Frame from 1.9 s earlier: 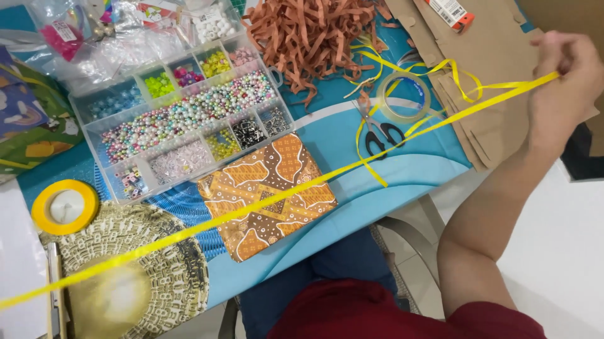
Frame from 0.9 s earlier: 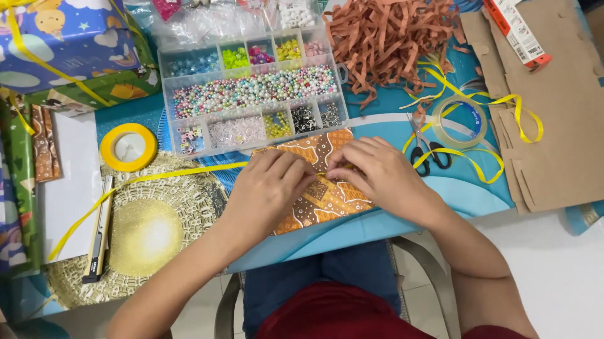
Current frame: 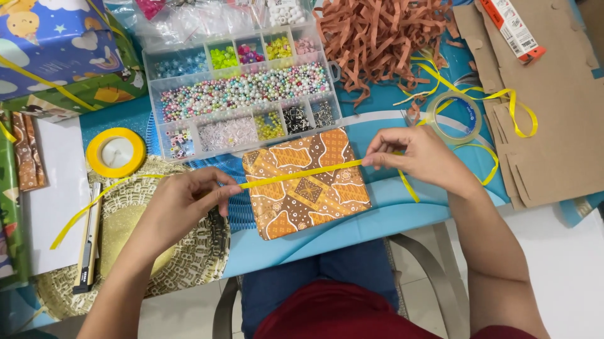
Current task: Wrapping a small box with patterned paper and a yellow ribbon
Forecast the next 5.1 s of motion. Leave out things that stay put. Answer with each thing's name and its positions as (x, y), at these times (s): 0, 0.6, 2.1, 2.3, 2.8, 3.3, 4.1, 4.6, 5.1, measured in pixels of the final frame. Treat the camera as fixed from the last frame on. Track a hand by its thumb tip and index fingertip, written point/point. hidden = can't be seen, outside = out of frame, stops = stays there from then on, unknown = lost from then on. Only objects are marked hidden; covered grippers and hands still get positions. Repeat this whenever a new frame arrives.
small box wrapped in orange patterned paper: (306, 184) (306, 184) (312, 205) (307, 195) (303, 190) stops
long yellow ribbon: (304, 173) (303, 182) (177, 169) (158, 178) (229, 204) (217, 205) (348, 93) (334, 55) (326, 79)
left hand: (235, 191)/(238, 194) (238, 200)/(242, 207) (250, 194)/(259, 175) (252, 192)/(264, 188) (226, 193)/(212, 186) (194, 207)/(205, 221) (294, 98)/(296, 88) (291, 79)/(289, 67) (313, 151)/(312, 111)
right hand: (364, 161)/(365, 162) (359, 165)/(362, 169) (360, 174)/(346, 156) (362, 178)/(346, 171) (364, 171)/(366, 164) (400, 177)/(405, 188) (371, 55)/(360, 8) (338, 92)/(326, 57) (331, 106)/(326, 93)

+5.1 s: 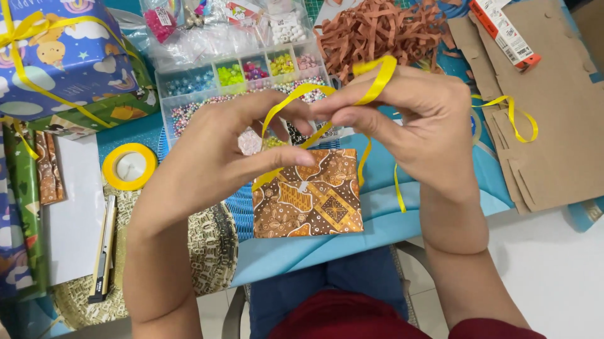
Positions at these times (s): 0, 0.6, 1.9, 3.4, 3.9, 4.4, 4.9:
small box wrapped in orange patterned paper: (307, 193) (307, 193) (307, 193) (305, 190) (306, 212) (304, 208) (313, 193)
long yellow ribbon: (326, 92) (346, 106) (311, 174) (312, 187) (312, 209) (316, 214) (312, 193)
left hand: (314, 158)/(313, 121) (279, 103)/(299, 136) (306, 228)/(300, 230) (297, 240)/(300, 239) (269, 240)/(272, 252) (254, 234)/(256, 227) (267, 219)/(274, 213)
right hand: (330, 116)/(325, 105) (358, 87)/(352, 76) (319, 167)/(320, 162) (310, 164)/(319, 153) (337, 181)/(345, 181) (348, 189)/(354, 185) (355, 189)/(349, 186)

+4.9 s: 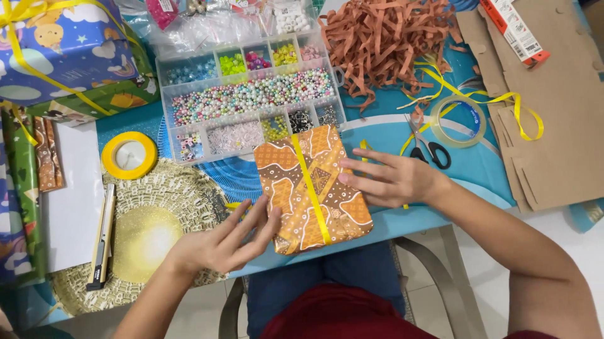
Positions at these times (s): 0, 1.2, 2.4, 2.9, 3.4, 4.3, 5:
long yellow ribbon: (311, 189) (308, 171) (312, 170) (313, 179) (306, 169) (315, 187) (314, 187)
left hand: (265, 214)/(272, 208) (299, 172)/(312, 176) (320, 181)/(317, 181) (311, 182)/(310, 183) (301, 167)/(311, 182) (302, 175)/(290, 175) (315, 186)/(300, 188)
right hand: (355, 186)/(349, 183) (324, 170)/(320, 174) (321, 166)/(314, 164) (322, 174)/(323, 156) (317, 166)/(306, 164) (343, 217)/(332, 214) (337, 212)/(336, 219)

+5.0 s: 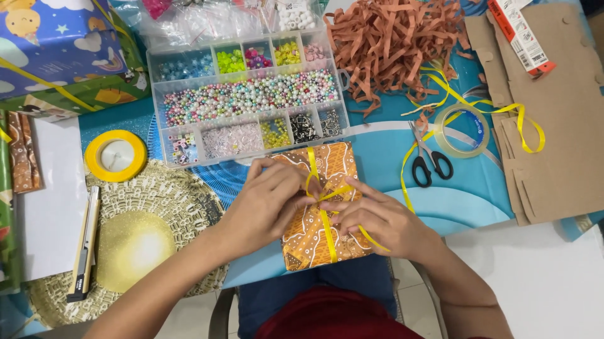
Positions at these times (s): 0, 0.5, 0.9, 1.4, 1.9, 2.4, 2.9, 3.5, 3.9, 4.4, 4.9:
long yellow ribbon: (320, 200) (323, 199) (323, 199) (320, 203) (320, 204) (322, 199) (324, 201) (324, 203) (328, 204) stops
left hand: (321, 200)/(305, 201) (314, 200)/(299, 202) (314, 199)/(300, 202) (315, 198)/(301, 201) (311, 195)/(300, 195) (307, 188)/(293, 192) (292, 188)/(311, 180) (308, 217)/(300, 214) (328, 214)/(325, 208) (327, 210)/(331, 211) (329, 216)/(331, 221)
right hand: (344, 228)/(342, 234) (382, 172)/(374, 168) (351, 198)/(349, 192) (333, 234)/(332, 231) (332, 229)/(330, 230) (337, 225)/(333, 228) (342, 220)/(341, 227) (343, 220)/(341, 227) (340, 222)/(334, 226) (342, 220)/(337, 225) (340, 219)/(338, 220)

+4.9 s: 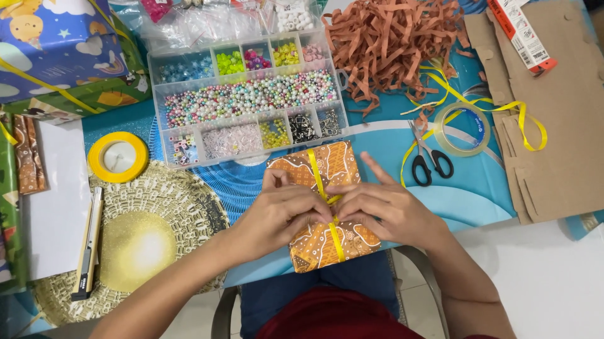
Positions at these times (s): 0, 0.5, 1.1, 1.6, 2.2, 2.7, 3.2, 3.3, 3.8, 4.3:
left hand: (327, 215)/(329, 220) (326, 213)/(326, 211) (326, 209)/(315, 186) (322, 207)/(315, 183) (328, 211)/(317, 180) (324, 211)/(324, 183) (324, 206)/(326, 175) (323, 206)/(325, 174) (327, 200)/(326, 174) (322, 193)/(320, 171)
right hand: (339, 218)/(337, 219) (337, 204)/(335, 202) (333, 201)/(335, 196) (329, 210)/(329, 205) (338, 202)/(330, 210) (332, 208)/(330, 210) (332, 214)/(329, 215) (333, 215)/(328, 215) (331, 222)/(340, 231) (333, 232)/(342, 242)

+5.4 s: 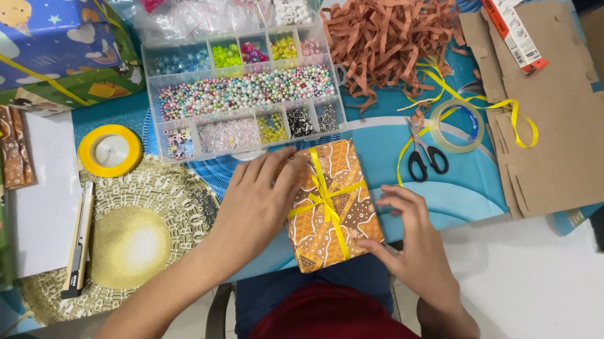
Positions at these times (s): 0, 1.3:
small box wrapped in orange patterned paper: (329, 204) (321, 218)
long yellow ribbon: (326, 198) (316, 223)
left hand: (298, 184)/(301, 159) (310, 248)/(300, 236)
right hand: (359, 241)/(380, 201) (334, 230)/(344, 223)

